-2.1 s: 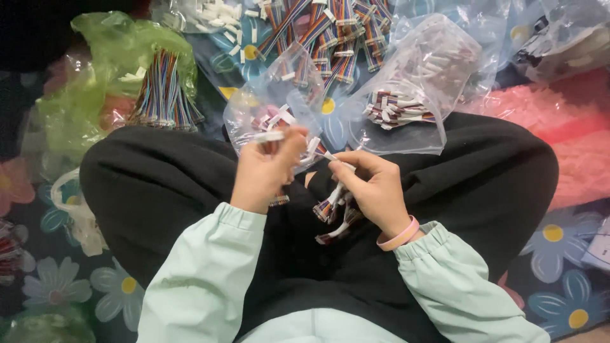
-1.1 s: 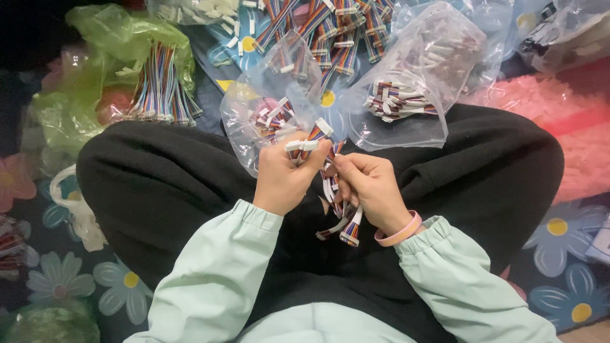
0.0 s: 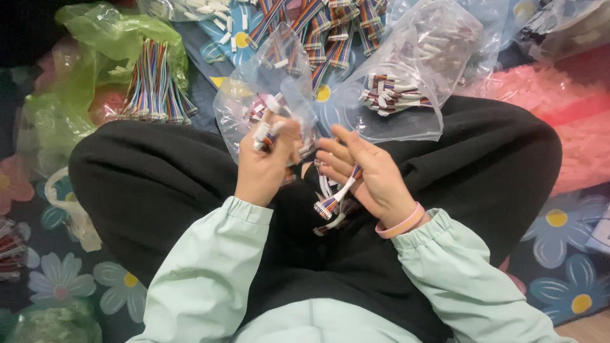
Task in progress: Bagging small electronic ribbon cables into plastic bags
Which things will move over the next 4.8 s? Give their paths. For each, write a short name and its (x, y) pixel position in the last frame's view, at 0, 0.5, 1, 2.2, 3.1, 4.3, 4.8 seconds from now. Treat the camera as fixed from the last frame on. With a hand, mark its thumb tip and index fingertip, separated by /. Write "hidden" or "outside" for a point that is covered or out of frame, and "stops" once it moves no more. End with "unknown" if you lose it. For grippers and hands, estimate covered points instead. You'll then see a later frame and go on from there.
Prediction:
bunch of ribbon cables: (269, 131) (329, 165) (316, 159) (259, 150) (323, 158) (287, 154) (296, 156)
left hand: (296, 125)/(301, 138) (354, 184)/(340, 181) (331, 170)/(325, 144) (278, 137)/(279, 135) (316, 170)/(324, 142) (309, 149)/(316, 152) (325, 160)/(322, 157)
right hand: (352, 133)/(335, 127) (368, 132)/(342, 115) (338, 152)/(323, 145) (340, 147)/(332, 155) (342, 146)/(333, 126) (339, 136)/(338, 137) (338, 148)/(338, 146)

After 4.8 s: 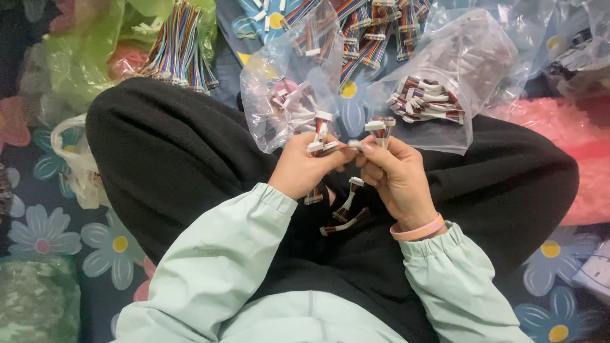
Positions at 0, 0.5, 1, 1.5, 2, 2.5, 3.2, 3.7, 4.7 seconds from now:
bunch of ribbon cables: (321, 145) (320, 145) (312, 152) (316, 148) (337, 146) (339, 159) (353, 167) (357, 173) (335, 151)
left hand: (351, 154)/(347, 151) (348, 147)/(348, 152) (340, 147)/(346, 149) (342, 149)/(341, 143) (336, 156)/(345, 141) (364, 182)/(354, 166) (372, 185)/(365, 174) (365, 194)/(365, 177) (365, 154)/(360, 144)
right hand: (367, 145)/(366, 143) (365, 155)/(362, 147) (367, 149)/(360, 151) (365, 167)/(358, 128) (376, 158)/(374, 126) (364, 169)/(364, 155) (374, 163)/(381, 145) (382, 152)/(377, 147) (356, 186)/(353, 182)

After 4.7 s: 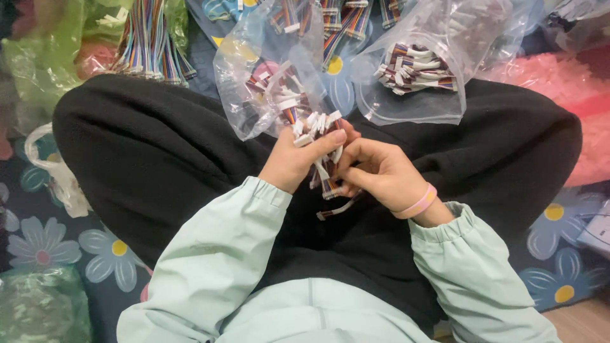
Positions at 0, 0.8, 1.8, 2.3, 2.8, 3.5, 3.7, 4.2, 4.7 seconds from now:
bunch of ribbon cables: (316, 135) (279, 117) (162, 67) (162, 64) (176, 61) (203, 63) (176, 58) (129, 79) (214, 72)
bunch of ribbon cables: (276, 91) (276, 91) (281, 103) (270, 104) (295, 81) (321, 92) (345, 80) (395, 61) (448, 86)
small clear plastic bag: (268, 69) (268, 69) (301, 74) (301, 78) (327, 82) (327, 94) (312, 81) (280, 55) (295, 100)
single white-sleeved ribbon cable: (339, 209) (335, 156) hidden hidden hidden hidden hidden hidden hidden
left hand: (347, 136)/(342, 126) (315, 111)/(303, 114) (210, 69)/(188, 60) (203, 61)/(188, 56) (217, 60)/(201, 57) (241, 68)/(222, 47) (219, 58)/(192, 38) (183, 64)/(142, 46) (224, 98)/(215, 81)
right hand: (344, 170)/(340, 166) (339, 172)/(336, 161) (291, 82)/(295, 90) (262, 92)/(269, 93) (306, 86)/(301, 71) (309, 126)/(307, 97) (330, 115)/(316, 105) (395, 79)/(372, 51) (449, 93)/(479, 38)

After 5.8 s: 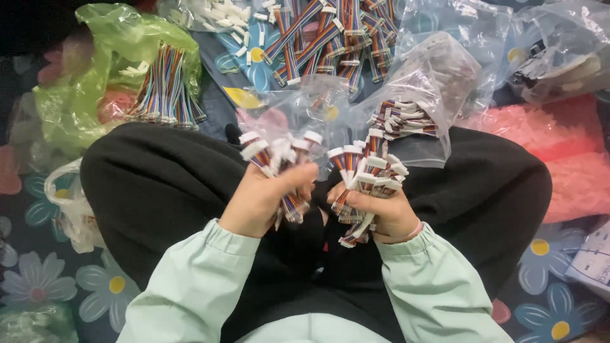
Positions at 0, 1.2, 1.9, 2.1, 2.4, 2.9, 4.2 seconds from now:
bunch of ribbon cables: (281, 164) (296, 163) (288, 162) (307, 163) (298, 161) (301, 164) (398, 123)
bunch of ribbon cables: (367, 181) (358, 185) (361, 176) (362, 176) (359, 182) (343, 185) (459, 146)
clear zip bag filled with cables: (419, 100) (419, 100) (419, 100) (419, 100) (419, 100) (419, 100) (429, 92)
left hand: (316, 176)/(310, 174) (337, 174)/(324, 150) (325, 173)/(307, 146) (353, 182)/(324, 144) (336, 175)/(317, 148) (339, 175)/(320, 140) (437, 108)/(408, 114)
right hand: (343, 204)/(346, 186) (335, 190)/(343, 173) (347, 179)/(349, 157) (338, 187)/(346, 153) (333, 189)/(341, 151) (323, 201)/(328, 157) (439, 149)/(450, 147)

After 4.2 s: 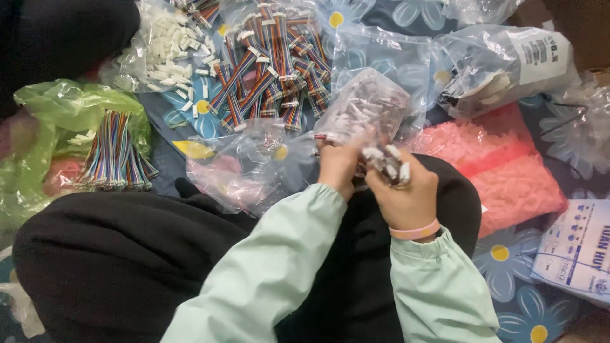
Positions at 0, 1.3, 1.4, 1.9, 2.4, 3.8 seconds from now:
bunch of ribbon cables: (341, 145) (334, 163) (333, 164) (326, 161) (328, 163) (352, 154)
bunch of ribbon cables: (386, 162) (392, 157) (393, 155) (372, 157) (406, 155) (408, 162)
left hand: (371, 128)/(350, 135) (328, 152)/(329, 148) (324, 154)/(328, 150) (323, 153)/(333, 147) (338, 153)/(330, 153) (347, 134)/(360, 127)
right hand: (371, 167)/(378, 164) (370, 150)/(386, 141) (373, 149)/(387, 139) (345, 168)/(370, 136) (370, 155)/(394, 132) (396, 148)/(386, 140)

